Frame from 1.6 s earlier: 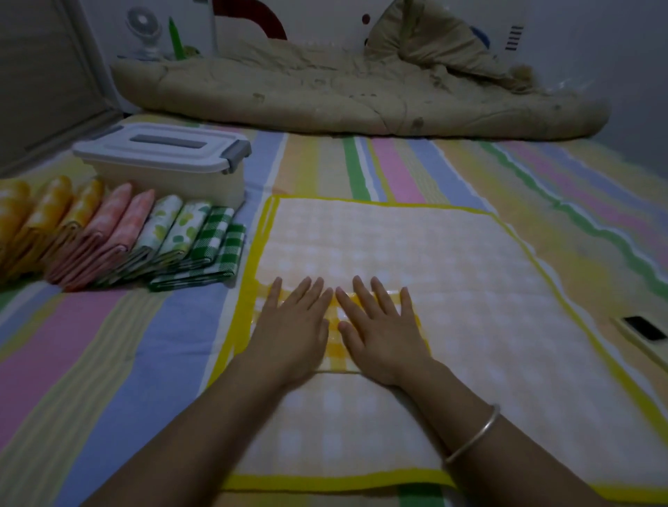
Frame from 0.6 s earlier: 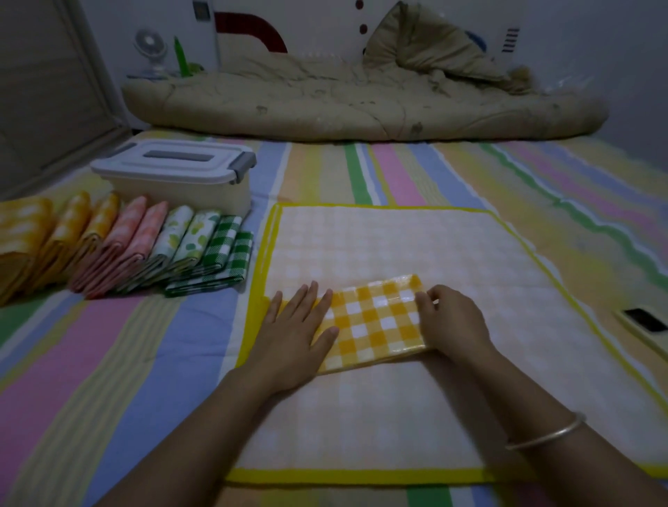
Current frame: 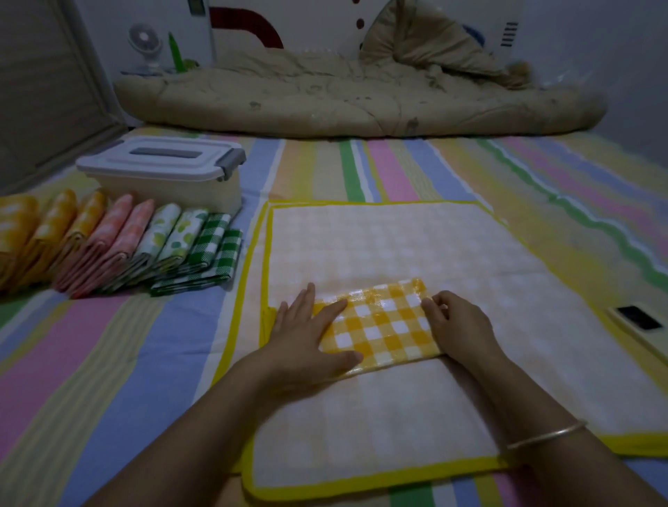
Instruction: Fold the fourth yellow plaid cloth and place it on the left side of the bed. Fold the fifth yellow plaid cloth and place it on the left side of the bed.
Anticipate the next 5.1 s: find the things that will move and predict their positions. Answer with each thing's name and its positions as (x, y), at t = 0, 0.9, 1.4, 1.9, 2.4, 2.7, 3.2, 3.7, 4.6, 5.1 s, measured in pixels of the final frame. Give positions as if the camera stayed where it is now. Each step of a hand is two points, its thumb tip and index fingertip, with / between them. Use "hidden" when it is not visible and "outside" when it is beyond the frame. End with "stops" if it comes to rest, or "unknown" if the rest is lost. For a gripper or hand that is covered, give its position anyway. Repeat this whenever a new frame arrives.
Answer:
yellow plaid cloth: (357, 330) (324, 327) (305, 345) (317, 341) (294, 310) (198, 249) outside (21, 263) outside outside
left hand: (358, 358)/(345, 296) (327, 313)/(317, 277) (280, 304)/(292, 276) (291, 340)/(285, 315) (269, 331)/(271, 298) (164, 309)/(161, 253) outside outside (26, 294)/(3, 242) (350, 408)/(355, 356)
right hand: (427, 296)/(430, 309) (334, 280)/(330, 264) (297, 325)/(313, 301) (354, 307)/(350, 294) (322, 297)/(323, 287) (203, 243)/(213, 239) (28, 233)/(18, 217) (112, 282)/(89, 277) (144, 291)/(117, 285) (372, 354)/(364, 336)

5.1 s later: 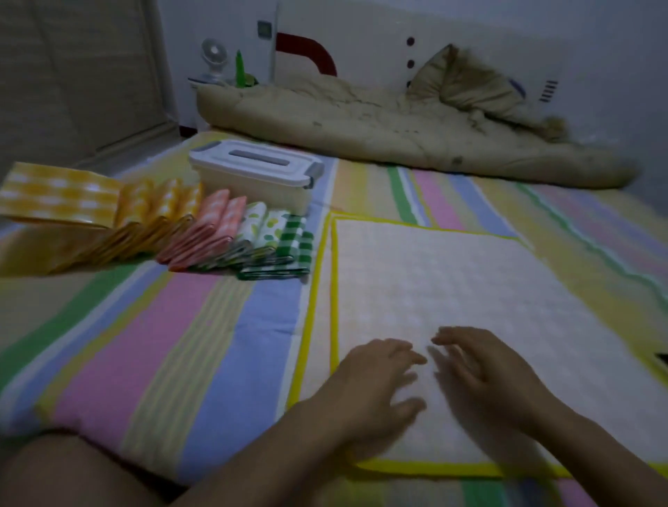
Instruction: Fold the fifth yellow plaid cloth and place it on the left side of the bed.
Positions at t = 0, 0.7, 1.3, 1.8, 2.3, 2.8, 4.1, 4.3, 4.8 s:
yellow plaid cloth: (464, 329) (469, 325) (467, 321) (458, 315) (444, 312) stops
left hand: (427, 397)/(425, 355) (384, 375)/(387, 374) (390, 378)/(383, 385) (387, 331)/(368, 314) (366, 349)/(353, 319) (365, 338)/(355, 313) (457, 361)/(443, 320) (445, 367)/(431, 338) (411, 363)/(394, 319)
right hand: (443, 356)/(431, 340) (470, 424)/(451, 387) (505, 371)/(506, 378) (493, 305)/(518, 306) (506, 331)/(484, 317) (501, 336)/(504, 316) (494, 337)/(504, 317) (485, 337)/(482, 307) (520, 358)/(510, 322)

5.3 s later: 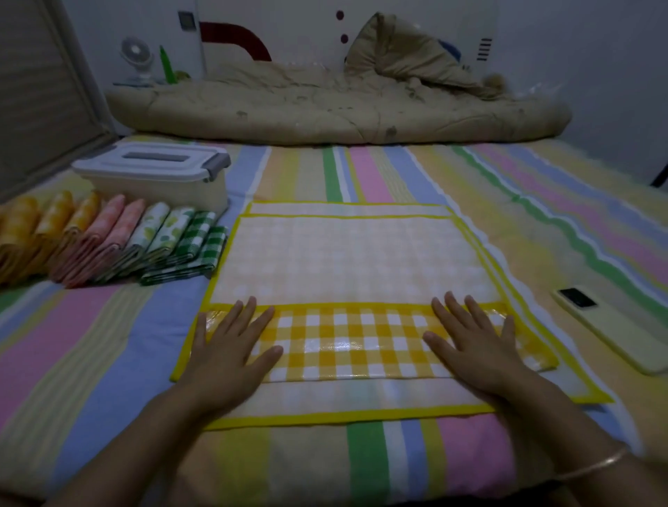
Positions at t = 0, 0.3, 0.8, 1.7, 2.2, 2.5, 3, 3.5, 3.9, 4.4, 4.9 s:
left hand: (278, 346)/(275, 304) (275, 319)/(276, 313) (361, 296)/(357, 278) (362, 301)/(359, 284) (281, 254)/(276, 231) (307, 246)/(310, 220) (317, 242)/(325, 236) (320, 261)/(324, 259) (335, 296)/(341, 280) (296, 280)/(287, 258) (281, 267)/(271, 247)
right hand: (426, 330)/(434, 295) (439, 298)/(439, 287) (359, 226)/(356, 216) (361, 186)/(358, 183) (375, 222)/(368, 220) (376, 236)/(367, 229) (410, 248)/(394, 238) (444, 265)/(435, 253) (377, 259)/(372, 236) (381, 283)/(388, 255) (387, 282)/(391, 254)

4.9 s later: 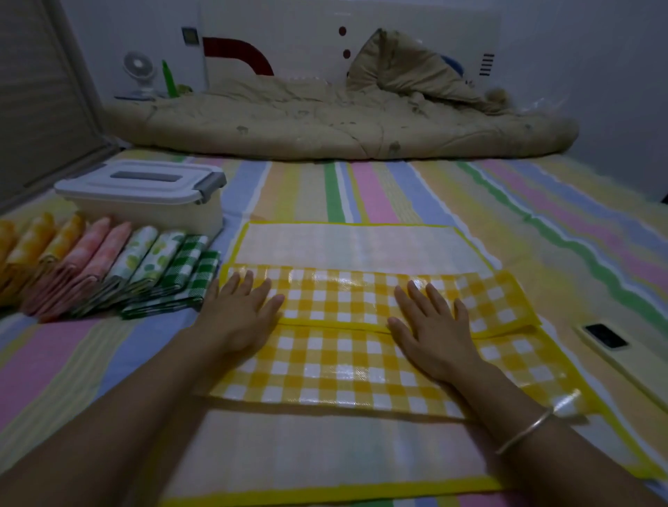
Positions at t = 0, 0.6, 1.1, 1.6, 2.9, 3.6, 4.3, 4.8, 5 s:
yellow plaid cloth: (357, 332) (359, 340) (359, 352) (359, 352) (364, 359) (366, 349) (365, 356) (364, 357) (366, 335)
left hand: (278, 297)/(268, 274) (276, 324)/(257, 278) (274, 345)/(253, 291) (317, 320)/(323, 302) (345, 322)/(339, 287) (370, 390)/(376, 353) (390, 459)/(392, 388) (360, 416)/(375, 405) (370, 336)/(362, 350)
right hand: (395, 318)/(398, 284) (391, 330)/(398, 290) (390, 331)/(395, 296) (394, 339)/(397, 298) (383, 313)/(389, 285) (382, 324)/(388, 292) (380, 367)/(365, 342) (377, 356)/(368, 347) (383, 309)/(378, 336)

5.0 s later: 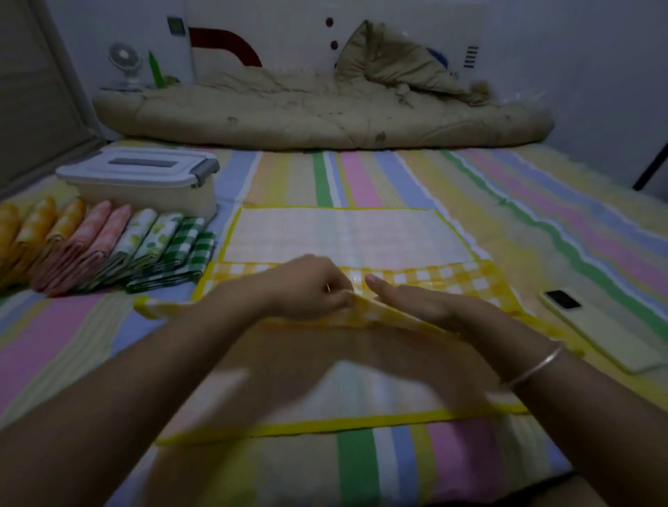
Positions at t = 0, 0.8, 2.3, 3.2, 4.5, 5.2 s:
yellow plaid cloth: (350, 299) (352, 301) (342, 315) (325, 330) (314, 328) (306, 327)
left hand: (353, 296)/(345, 309) (336, 271)/(332, 274) (254, 301)/(253, 268) (328, 325)/(326, 289) (328, 325)/(323, 289) (354, 343)/(337, 295)
right hand: (365, 275)/(362, 304) (387, 269)/(390, 265) (344, 306)/(343, 279) (433, 307)/(442, 281) (481, 307)/(496, 305) (447, 283)/(445, 294)

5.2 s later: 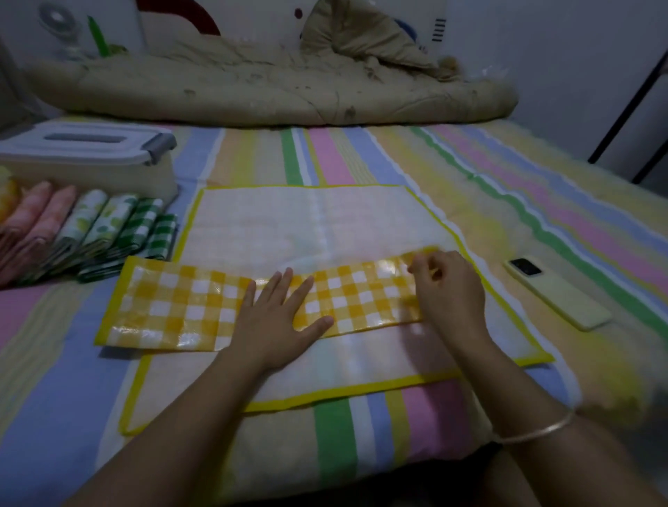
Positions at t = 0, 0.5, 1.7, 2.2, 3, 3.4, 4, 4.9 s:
yellow plaid cloth: (280, 305) (287, 302) (275, 299) (273, 302) (269, 306) (276, 301) (305, 309) (257, 313)
left hand: (329, 318)/(311, 272) (314, 297)/(301, 267) (206, 286)/(202, 290) (201, 299)/(190, 288) (264, 308)/(261, 272) (270, 308)/(264, 269) (310, 329)/(293, 274) (235, 265)/(231, 242)
right hand: (419, 254)/(417, 265) (392, 297)/(383, 313) (260, 331)/(266, 287) (287, 289)/(289, 261) (320, 267)/(323, 250) (351, 264)/(356, 279) (372, 271)/(377, 285) (266, 286)/(270, 262)

